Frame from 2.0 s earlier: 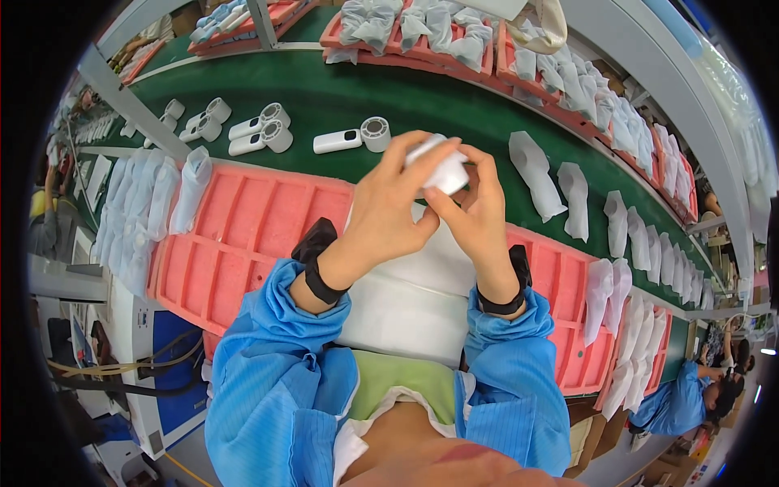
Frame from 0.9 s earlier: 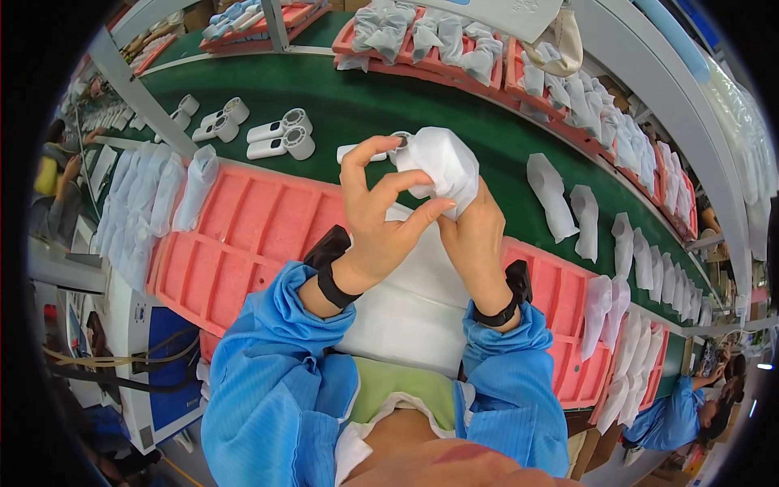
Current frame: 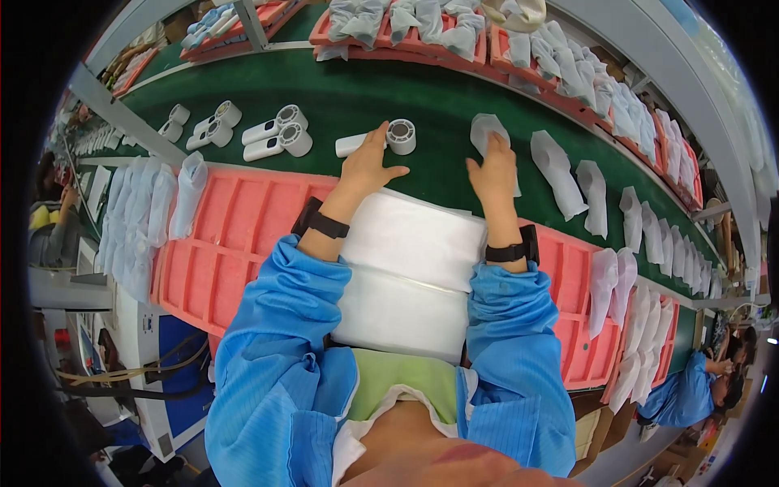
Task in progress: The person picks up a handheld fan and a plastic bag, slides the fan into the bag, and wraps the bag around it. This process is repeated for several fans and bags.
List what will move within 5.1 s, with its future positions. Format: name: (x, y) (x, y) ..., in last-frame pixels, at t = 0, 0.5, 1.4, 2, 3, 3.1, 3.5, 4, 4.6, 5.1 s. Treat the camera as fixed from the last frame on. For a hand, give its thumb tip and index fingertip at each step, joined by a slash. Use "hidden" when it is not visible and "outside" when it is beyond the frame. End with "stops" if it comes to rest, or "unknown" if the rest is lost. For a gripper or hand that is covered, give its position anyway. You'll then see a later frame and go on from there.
white handheld fan: (494, 149) (526, 164) stops
translucent white plastic bag: (493, 144) (526, 164) stops
white handheld fan: (379, 141) (420, 164) (547, 202) (432, 174) (429, 156) (437, 152) (396, 155) (417, 149) (412, 149) (507, 157)
translucent white plastic bag: hidden hidden (432, 234) (375, 154) (419, 142) (428, 145) (395, 145) (415, 145) (408, 143) (507, 157)
white handheld fan: (278, 144) (278, 144) (278, 144) (278, 144) (278, 144) (278, 144) (278, 144) (278, 144) (278, 144) (352, 159)
left hand: (399, 165)/(386, 123) (427, 200)/(438, 164) (457, 215)/(453, 216) (387, 143)/(392, 148) (437, 198)/(447, 182) (440, 205)/(456, 177) (421, 187)/(420, 137) (422, 170)/(389, 130) (383, 132)/(367, 124) (385, 164)/(379, 140)
right hand: (468, 163)/(487, 140) (429, 182)/(441, 149) (563, 223)/(582, 173) (441, 201)/(456, 151) (426, 179)/(447, 122) (432, 176)/(457, 121) (410, 195)/(427, 140) (437, 180)/(446, 160) (424, 183)/(437, 165) (444, 172)/(461, 137)

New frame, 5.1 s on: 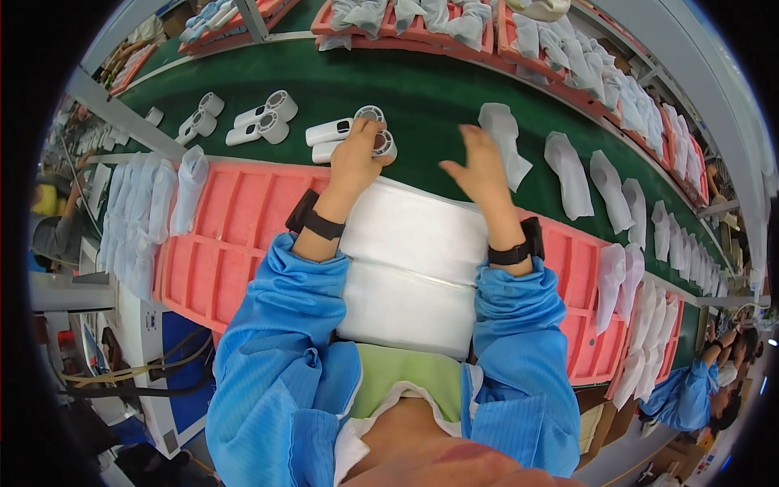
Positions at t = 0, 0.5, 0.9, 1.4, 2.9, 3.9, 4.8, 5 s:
white handheld fan: (354, 150) (393, 158) (391, 163) (380, 161) (543, 174) (449, 153) (424, 133) (426, 131)
translucent white plastic bag: hidden (407, 224) (407, 224) (407, 224) (424, 214) (443, 137) (424, 129) (424, 127)
left hand: (388, 154)/(382, 130) (441, 205)/(441, 196) (470, 258)/(465, 236) (469, 254)/(464, 234) (439, 167)/(435, 170) (453, 206)/(462, 189) (410, 153)/(385, 117) (419, 154)/(399, 142)
right hand: (449, 163)/(467, 127) (409, 173)/(424, 152) (411, 174)/(431, 151) (402, 187)/(411, 150) (559, 216)/(578, 161) (444, 173)/(465, 112) (444, 167)/(459, 147) (430, 171)/(450, 152)

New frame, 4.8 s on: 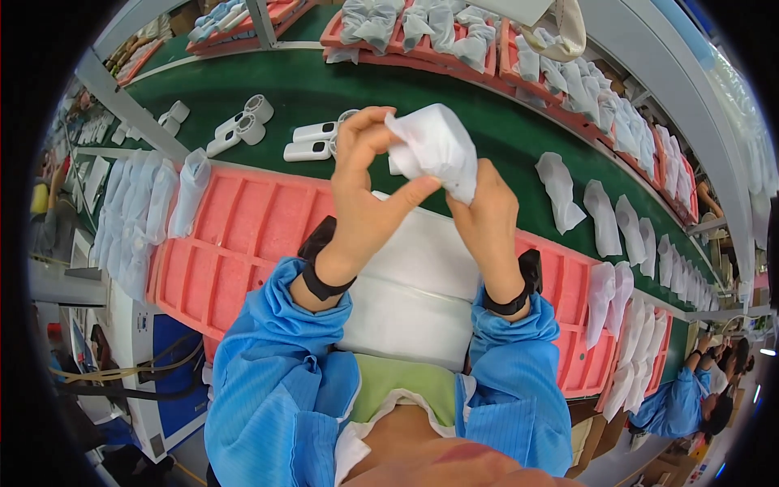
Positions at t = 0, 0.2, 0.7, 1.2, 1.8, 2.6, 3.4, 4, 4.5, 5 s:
white handheld fan: (441, 153) (441, 151) (453, 161) (516, 162) (590, 198) stops
translucent white plastic bag: (437, 149) (437, 147) (448, 157) (516, 159) (590, 198) stops
white handheld fan: (375, 142) (375, 142) (375, 142) (375, 142) (536, 167) (435, 189) (416, 156) (442, 156) (456, 143) (524, 169)
translucent white plastic bag: hidden hidden hidden (412, 237) (443, 244) (427, 174) (418, 147) (438, 150) (452, 137) (524, 169)
white handheld fan: (316, 150) (316, 150) (316, 150) (316, 150) (316, 150) (316, 150) (316, 150) (316, 150) (316, 150) (405, 167)
left hand: (422, 171)/(401, 135) (430, 172)/(412, 160) (403, 146)/(393, 139) (471, 263)/(467, 249) (466, 225)/(462, 220) (427, 178)/(433, 178) (437, 179)/(433, 127) (442, 185)/(428, 156) (407, 150)/(396, 138) (468, 274)/(471, 255)
right hand: (449, 185)/(465, 167) (435, 189)/(456, 171) (461, 198)/(472, 183) (491, 169)/(509, 148) (552, 186)/(558, 157) (432, 206)/(442, 141) (431, 208)/(464, 156) (438, 195)/(451, 169) (463, 180)/(471, 162) (434, 182)/(446, 151)

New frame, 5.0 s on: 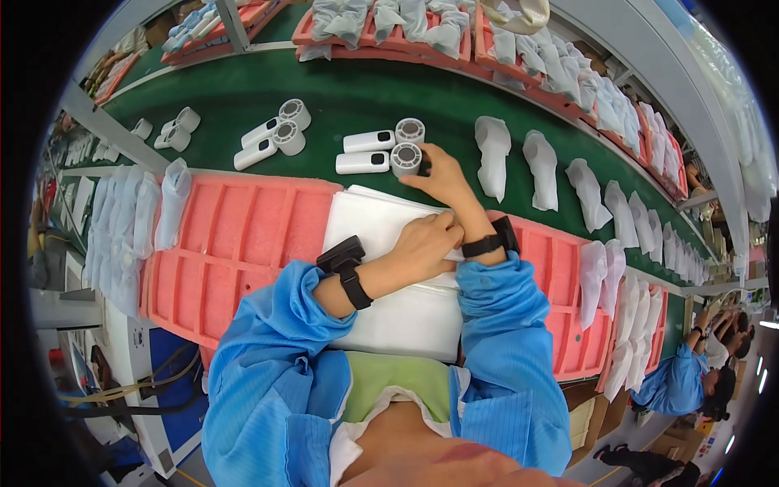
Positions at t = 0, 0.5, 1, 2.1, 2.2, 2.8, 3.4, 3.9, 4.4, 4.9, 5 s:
white handheld fan: (380, 161) (437, 154) (526, 192) (406, 168) (410, 169) (391, 146) (399, 147) (481, 116) (547, 172) stops
translucent white plastic bag: (389, 228) (392, 228) (409, 218) (400, 159) (402, 160) (385, 141) (392, 143) (479, 110) (547, 172) stops
white handheld fan: (385, 138) (385, 138) (385, 138) (385, 138) (385, 138) (385, 138) (385, 138) (385, 138) (454, 155) (512, 141) (524, 169)
translucent white plastic bag: hidden hidden hidden hidden hidden hidden hidden hidden (394, 231) (417, 241) (414, 233)
left hand: (453, 264)/(455, 245) (455, 251)/(453, 244) (430, 186)/(427, 187) (415, 193)/(421, 183) (414, 194)/(422, 184) (403, 169)/(396, 118) (413, 175)/(392, 152) (412, 170)/(400, 158) (460, 260)/(457, 248) (453, 222)/(443, 221) (445, 205)/(436, 207)
right hand: (412, 174)/(423, 142) (433, 170)/(449, 143) (543, 220)/(558, 165) (402, 195)/(406, 140) (402, 195)/(406, 141) (396, 197)/(425, 146) (415, 177)/(429, 151) (475, 143)/(489, 133) (466, 161)/(486, 133) (526, 165)/(539, 134) (544, 192)/(556, 150)

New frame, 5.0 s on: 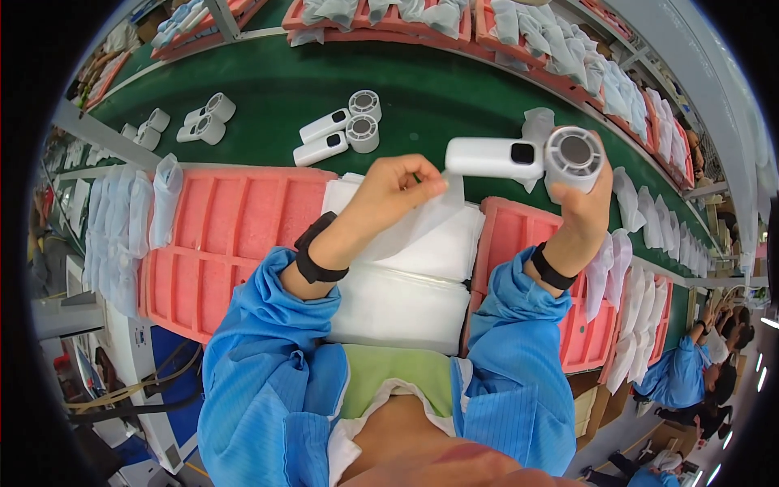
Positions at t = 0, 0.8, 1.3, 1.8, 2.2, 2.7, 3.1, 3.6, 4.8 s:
white handheld fan: (526, 158) (476, 167) (452, 153) (417, 145) (410, 213) (582, 408) (425, 389) (350, 184) (396, 139)
translucent white plastic bag: (411, 219) (340, 158) (342, 133) (371, 105) (368, 159) (534, 201) (415, 196) (405, 159) (400, 137)
left hand: (443, 190)/(434, 192) (336, 124)/(348, 110) (336, 128)/(339, 118) (333, 131)/(331, 117) (383, 174)/(382, 165) (424, 168)/(434, 141) (417, 202)/(423, 149) (440, 190)/(421, 111) (377, 138)/(364, 128)
right hand: (549, 177)/(562, 132) (409, 189)/(421, 129) (395, 179)/(414, 123) (371, 164)/(378, 129) (378, 189)/(385, 145) (500, 222)/(582, 188) (410, 245)/(472, 185) (410, 218)/(450, 138) (412, 183)/(423, 153)

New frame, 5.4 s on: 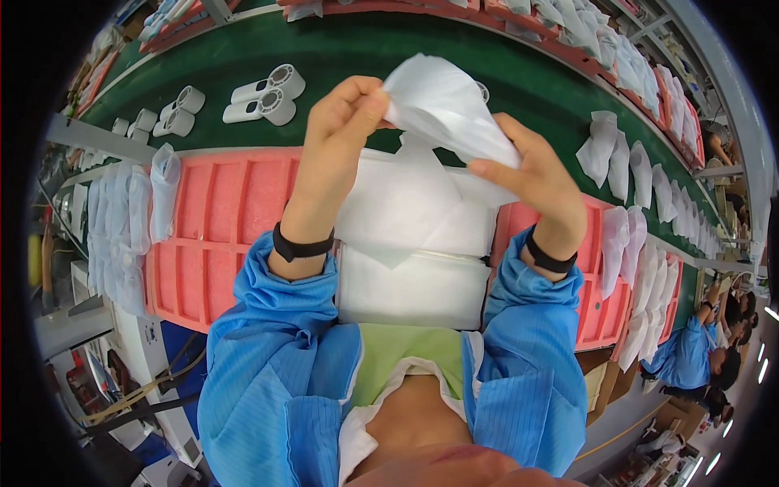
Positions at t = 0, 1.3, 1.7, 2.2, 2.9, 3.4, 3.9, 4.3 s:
white handheld fan: (450, 113) (571, 138) stops
translucent white plastic bag: (446, 110) (574, 138) stops
white handheld fan: (501, 143) (501, 143) (501, 143) (501, 143) (501, 143) (534, 134) (489, 137) (444, 123)
translucent white plastic bag: (408, 201) (402, 186) (383, 151) (433, 214) (400, 178) (406, 181) (423, 120) (430, 103)
left hand: (392, 99)/(390, 100) (305, 118)/(300, 91) (441, 210)/(441, 187) (429, 299)/(417, 268) (468, 213)/(459, 196) (466, 196)/(461, 190) (419, 128)/(421, 132) (448, 176)/(455, 144)
right hand: (475, 163)/(474, 130) (458, 193)/(464, 182) (446, 176)/(445, 172) (442, 199)/(395, 184) (545, 151)/(548, 121) (541, 138)/(546, 107) (479, 167)/(505, 104) (436, 151)/(447, 87)

